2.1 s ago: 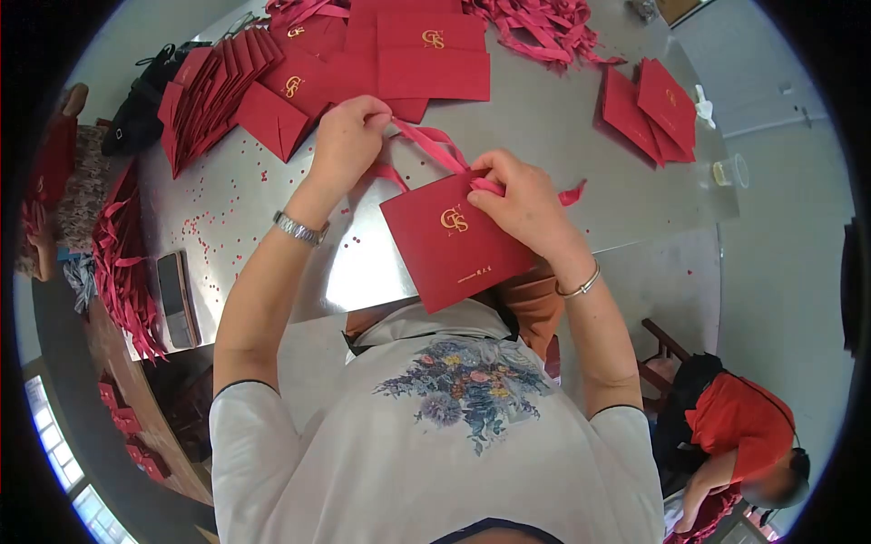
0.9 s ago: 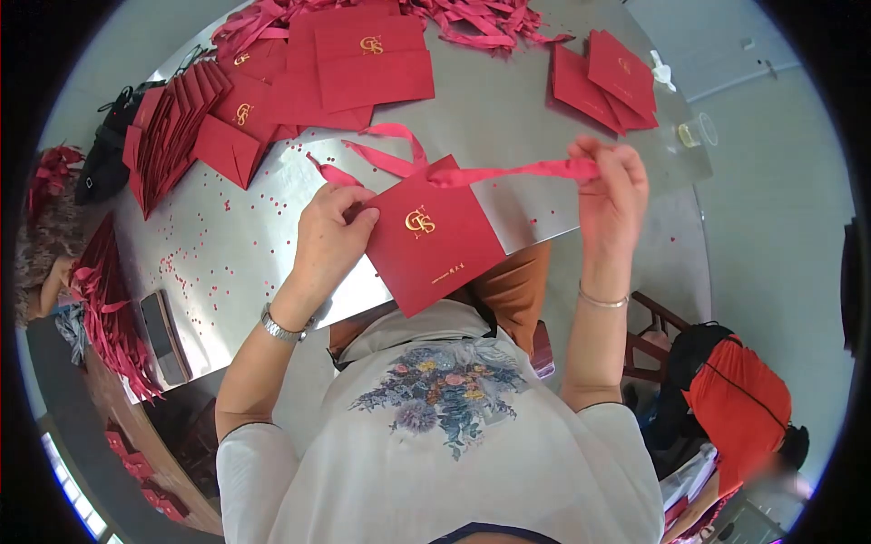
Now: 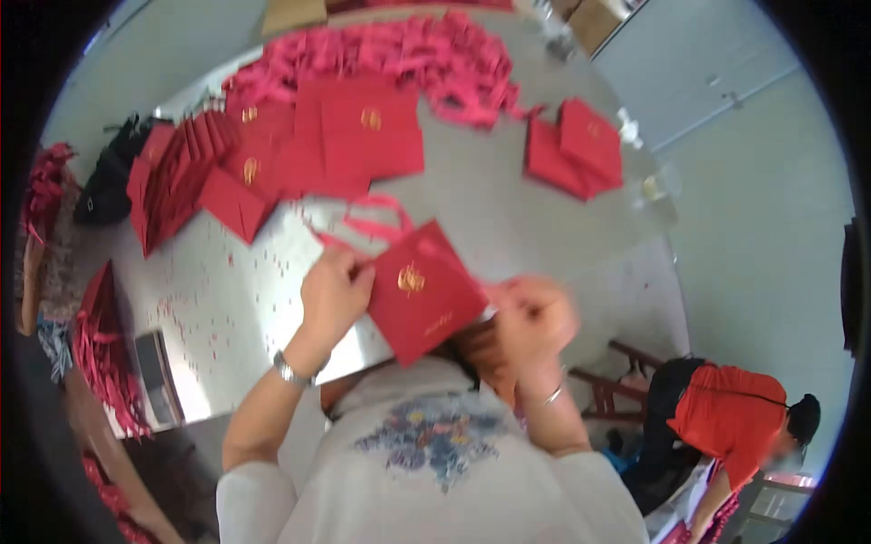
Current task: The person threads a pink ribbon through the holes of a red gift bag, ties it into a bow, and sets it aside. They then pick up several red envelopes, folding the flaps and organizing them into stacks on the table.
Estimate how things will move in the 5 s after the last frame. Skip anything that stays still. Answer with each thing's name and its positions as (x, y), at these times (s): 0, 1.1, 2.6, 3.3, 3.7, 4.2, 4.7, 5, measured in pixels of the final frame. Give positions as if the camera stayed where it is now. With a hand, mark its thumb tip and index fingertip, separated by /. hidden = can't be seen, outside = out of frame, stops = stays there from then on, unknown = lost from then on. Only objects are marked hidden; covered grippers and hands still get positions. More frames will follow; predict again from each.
red gift bag with ribbon handles: (422, 292) (431, 284) (421, 286) (420, 280) (418, 281) (420, 283) (416, 271) (413, 274)
pink ribbon: (449, 261) hidden (407, 252) (400, 250) (400, 244) (409, 256) (413, 273) (412, 275)
left hand: (369, 271)/(365, 263) (381, 279)/(375, 279) (364, 288)/(362, 271) (353, 286)/(355, 277) (352, 281)/(359, 265) (361, 294)/(371, 291) (348, 286)/(357, 283) (343, 284)/(347, 282)
right hand: (494, 287)/(507, 295) (398, 282)/(384, 244) (381, 286)/(394, 287) (369, 287)/(380, 289) (372, 290)/(379, 266) (380, 306)/(384, 273) (429, 293)/(432, 262) (425, 297)/(424, 265)

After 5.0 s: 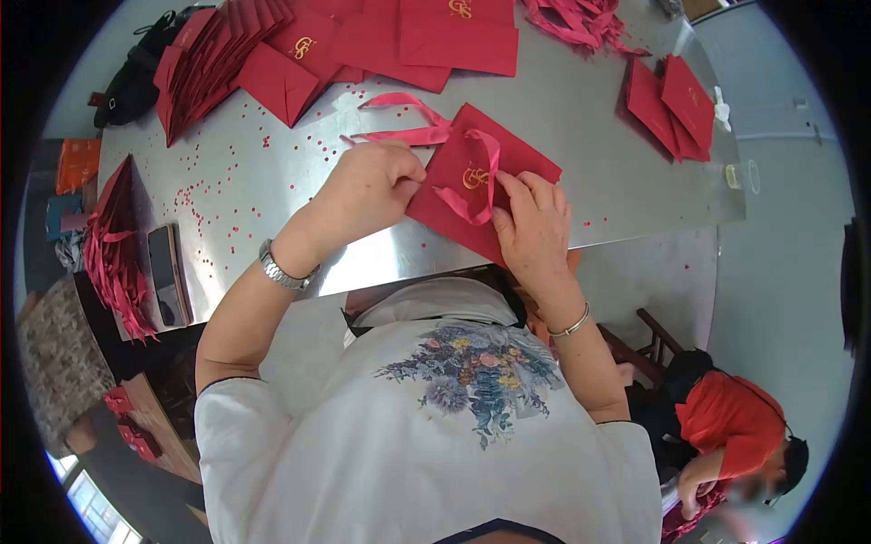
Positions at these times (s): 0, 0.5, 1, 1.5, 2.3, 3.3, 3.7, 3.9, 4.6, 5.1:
red gift bag with ribbon handles: (483, 184) (481, 184) (478, 183) (466, 190) (646, 9) (641, 15) stops
pink ribbon: (487, 184) (411, 171) (426, 170) (483, 160) hidden (646, 1) stops
flat red paper bag with gold logo: (689, 102) (689, 102) (689, 102) (689, 102) (689, 102) (686, 104) (760, 154) (762, 157) (736, 130) (519, 120)
left hand: (402, 180)/(408, 177) (305, 157)/(306, 151) (402, 206)/(387, 201) (461, 179)/(457, 168) (506, 171)/(505, 133) (503, 184)/(509, 156) (500, 184)/(507, 160) (499, 183)/(505, 161) (503, 184)/(507, 158) (485, 169)/(494, 143)
right hand: (495, 212)/(502, 176) (494, 212)/(502, 177) (496, 211)/(508, 179) (581, 196)/(587, 175) (706, 33)/(706, 41) (705, 133)/(702, 135) (761, 183)/(765, 186) (762, 191)/(770, 199) (744, 178)/(751, 178) (504, 212)/(508, 188)

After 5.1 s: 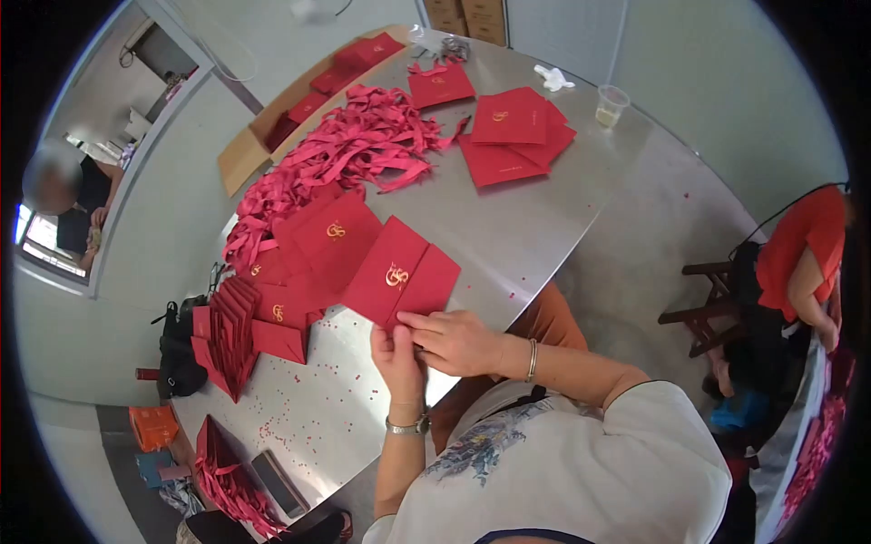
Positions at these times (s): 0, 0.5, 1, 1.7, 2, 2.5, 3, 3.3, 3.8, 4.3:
flat red paper bag with gold logo: (510, 118) (511, 119) (479, 112) (441, 155) (413, 286) (407, 294) (406, 293) (407, 292) (408, 292) hidden
flat red paper bag with gold logo: hidden hidden hidden (517, 111) (517, 111) (517, 111) (519, 120) (508, 113) (535, 76) (423, 287)
left hand: (397, 326)/(396, 305) (391, 319)/(391, 303) (392, 318)/(388, 302) (392, 320)/(390, 305) (375, 324)/(380, 307) (393, 319)/(388, 306) stops
right hand: (424, 339)/(412, 327) (531, 139)/(547, 131) (524, 129)/(522, 116) (504, 173)/(488, 162) (472, 284)/(458, 280) (516, 137)/(532, 109) (502, 147)/(514, 140) (530, 127)/(533, 127) (592, 87)/(582, 91) (476, 237)/(477, 235)

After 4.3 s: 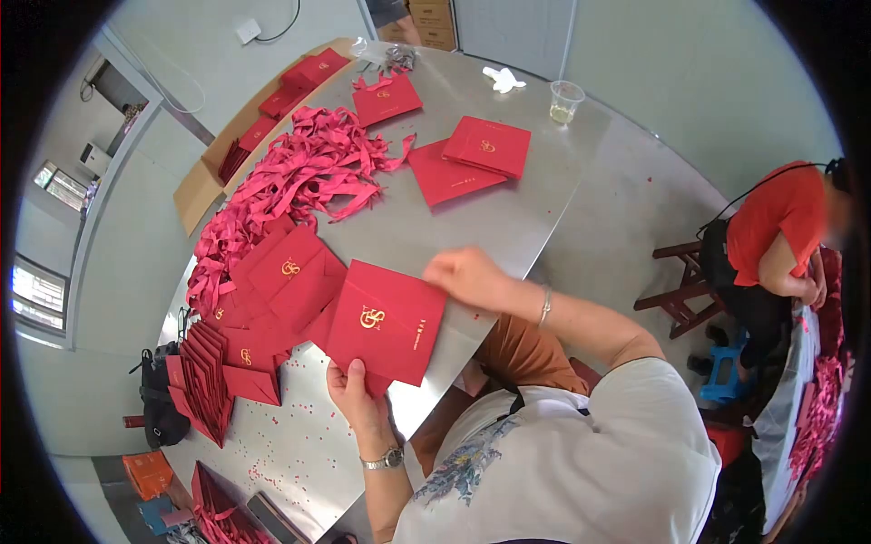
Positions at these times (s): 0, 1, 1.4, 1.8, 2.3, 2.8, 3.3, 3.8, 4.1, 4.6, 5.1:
flat red paper bag with gold logo: (385, 322) (389, 321) (389, 320) (388, 322) (387, 321) (389, 321) (414, 306) (494, 156) (485, 172) (496, 155) (496, 155)
flat red paper bag with gold logo: (487, 146) (492, 141) (511, 121) (514, 115) (545, 132) (472, 169) (439, 176) stops
left hand: (355, 359)/(347, 344) (357, 358)/(353, 344) (357, 357)/(351, 343) (355, 358)/(352, 344) (355, 358)/(352, 343) (356, 358)/(352, 344) (370, 341)/(371, 316) (337, 383)/(308, 364) (323, 434)/(297, 422) (329, 467)/(314, 461) (328, 467)/(319, 461)
right hand: (435, 262)/(435, 259) (510, 171)/(500, 149) (543, 143)/(536, 136) (547, 146)/(539, 135) (565, 165)/(561, 153) (500, 207)/(500, 183) (454, 298)/(452, 245) (515, 181)/(535, 157) (515, 191)/(536, 161) (489, 208)/(486, 178) (496, 206)/(493, 181)

